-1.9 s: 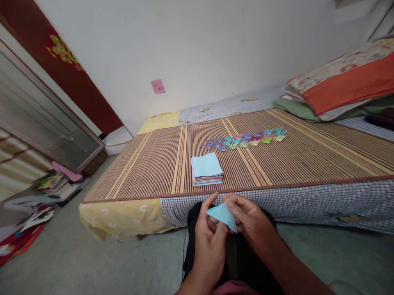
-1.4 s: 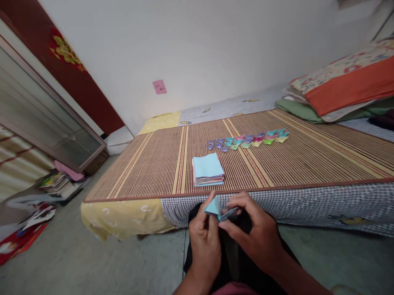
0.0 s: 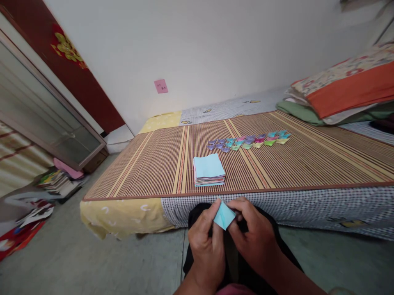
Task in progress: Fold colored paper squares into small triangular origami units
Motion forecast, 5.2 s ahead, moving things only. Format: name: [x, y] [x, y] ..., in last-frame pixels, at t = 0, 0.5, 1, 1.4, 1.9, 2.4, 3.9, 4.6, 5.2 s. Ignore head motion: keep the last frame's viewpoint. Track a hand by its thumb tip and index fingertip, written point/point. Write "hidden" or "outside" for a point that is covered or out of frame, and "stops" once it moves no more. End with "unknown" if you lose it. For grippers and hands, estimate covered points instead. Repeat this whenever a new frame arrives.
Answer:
light blue folded paper: [225, 216] [228, 219] [226, 219] [225, 218] [228, 219] [226, 224] [232, 225] [227, 213] [226, 214]
left hand: [217, 217]/[221, 201] [216, 219]/[222, 212] [225, 213]/[219, 214] [222, 214]/[217, 215] [223, 211]/[222, 209] [217, 211]/[218, 234] [229, 216]/[222, 217] [227, 212]/[233, 211] [227, 213]/[228, 212]
right hand: [232, 214]/[227, 213] [236, 216]/[227, 213] [235, 219]/[222, 208] [226, 207]/[224, 207] [231, 207]/[227, 215] [226, 209]/[228, 221] [226, 209]/[232, 219] [233, 203]/[240, 216] [235, 207]/[241, 218]

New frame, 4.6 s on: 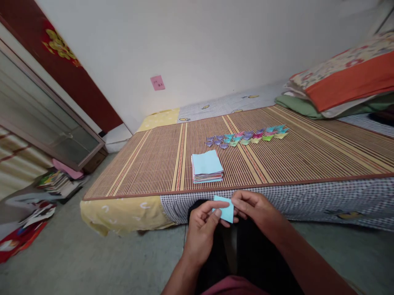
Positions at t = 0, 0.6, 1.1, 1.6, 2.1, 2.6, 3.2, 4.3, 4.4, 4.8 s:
light blue folded paper: [224, 209] [224, 210] [219, 210] [223, 212] [224, 216] [225, 222] [225, 222] [221, 217] stops
left hand: [224, 208]/[230, 207] [224, 209]/[226, 208] [218, 208]/[218, 203] [226, 225]/[224, 204] [219, 213]/[232, 212] [222, 214]/[234, 226] [225, 217]/[227, 228] [218, 209]/[214, 216] [219, 210]/[216, 217] [222, 213]/[219, 221]
right hand: [230, 199]/[237, 211] [232, 203]/[239, 213] [229, 207]/[222, 202] [234, 211]/[228, 206] [229, 210]/[235, 219] [224, 213]/[220, 209] [225, 211]/[230, 220] [227, 209]/[228, 211] [223, 209]/[222, 207] [219, 216]/[221, 217]

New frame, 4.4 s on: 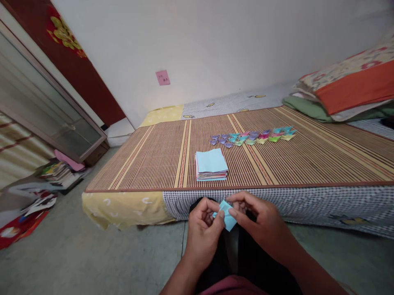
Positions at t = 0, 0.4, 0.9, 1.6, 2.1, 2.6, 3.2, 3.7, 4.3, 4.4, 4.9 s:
light blue folded paper: [227, 216] [229, 217] [230, 220] [231, 217] [231, 215] [230, 219] [222, 212] [220, 211] [221, 212] [224, 214] [227, 216]
left hand: [226, 208]/[222, 215] [229, 211]/[225, 219] [230, 210]/[225, 219] [234, 211]/[229, 218] [232, 209]/[230, 218] [232, 210]/[230, 219] [218, 202]/[217, 213] [216, 200]/[215, 211] [217, 201]/[216, 213] [221, 203]/[220, 216] [232, 213]/[225, 222]
right hand: [230, 208]/[229, 206] [226, 214]/[228, 215] [227, 210]/[231, 218] [234, 204]/[238, 215] [235, 203]/[239, 213] [228, 205]/[234, 216] [228, 207]/[234, 221] [229, 208]/[233, 221] [227, 204]/[232, 220] [225, 203]/[230, 216] [229, 201]/[234, 212]

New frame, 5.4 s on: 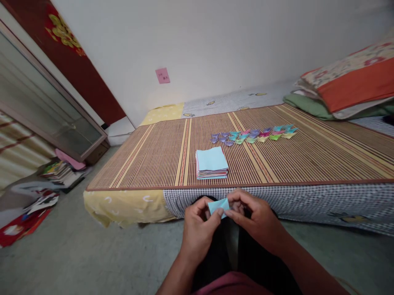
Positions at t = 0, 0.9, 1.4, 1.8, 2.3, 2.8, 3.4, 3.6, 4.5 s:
light blue folded paper: [219, 208] [225, 205] [226, 205] [223, 211] [221, 209] [221, 211] [221, 214] [221, 213] [225, 215]
left hand: [223, 207]/[218, 215] [224, 208]/[229, 205] [225, 208]/[227, 202] [218, 199]/[218, 203] [223, 204]/[219, 207] [223, 205]/[224, 208] [226, 208]/[230, 213] [227, 209]/[229, 211] [226, 206]/[226, 214]
right hand: [226, 209]/[226, 208] [236, 205]/[232, 208] [233, 209]/[223, 212] [233, 214]/[220, 215] [229, 214]/[221, 219] [225, 214]/[225, 222] [223, 211]/[230, 221] [223, 211]/[229, 221] [225, 206]/[229, 215]

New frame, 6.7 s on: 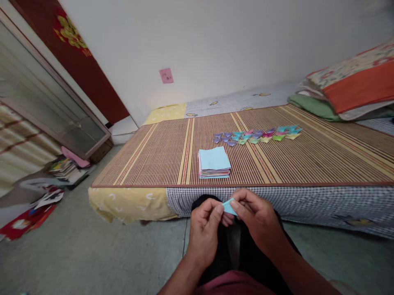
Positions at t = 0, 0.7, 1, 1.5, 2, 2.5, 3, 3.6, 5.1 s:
left hand: [224, 202]/[230, 218] [225, 202]/[223, 215] [221, 200]/[222, 212] [227, 202]/[224, 209] [231, 203]/[228, 211] [231, 202]/[225, 214] [231, 203]/[226, 213] [223, 198]/[222, 209] [224, 205]/[225, 199]
right hand: [229, 200]/[233, 210] [224, 206]/[229, 219] [229, 206]/[232, 219] [230, 211]/[237, 222] [235, 206]/[240, 216] [233, 212]/[243, 221] [230, 207]/[242, 219] [228, 212]/[235, 226] [233, 205]/[234, 214]

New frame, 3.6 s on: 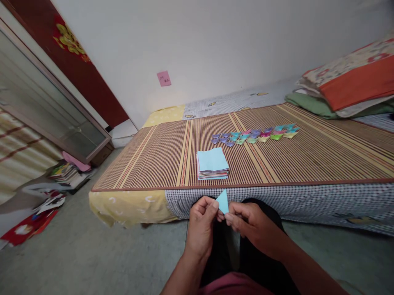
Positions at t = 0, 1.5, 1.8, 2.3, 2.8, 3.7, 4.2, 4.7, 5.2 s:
light blue folded paper: [223, 202] [224, 205] [222, 206] [223, 210] [223, 209] [222, 209] [224, 213] [227, 211] [227, 211]
left hand: [219, 200]/[219, 211] [222, 207]/[222, 201] [219, 211]/[219, 202] [221, 210]/[222, 208] [218, 212]/[225, 208] [225, 206]/[230, 210] [229, 209]/[230, 217] [234, 213]/[235, 223] [229, 216]/[223, 232]
right hand: [225, 214]/[232, 228] [230, 206]/[231, 216] [229, 210]/[228, 219] [230, 211]/[227, 210] [229, 207]/[229, 205] [225, 204]/[226, 208] [225, 205]/[222, 208] [226, 201]/[226, 207] [223, 208]/[223, 210]

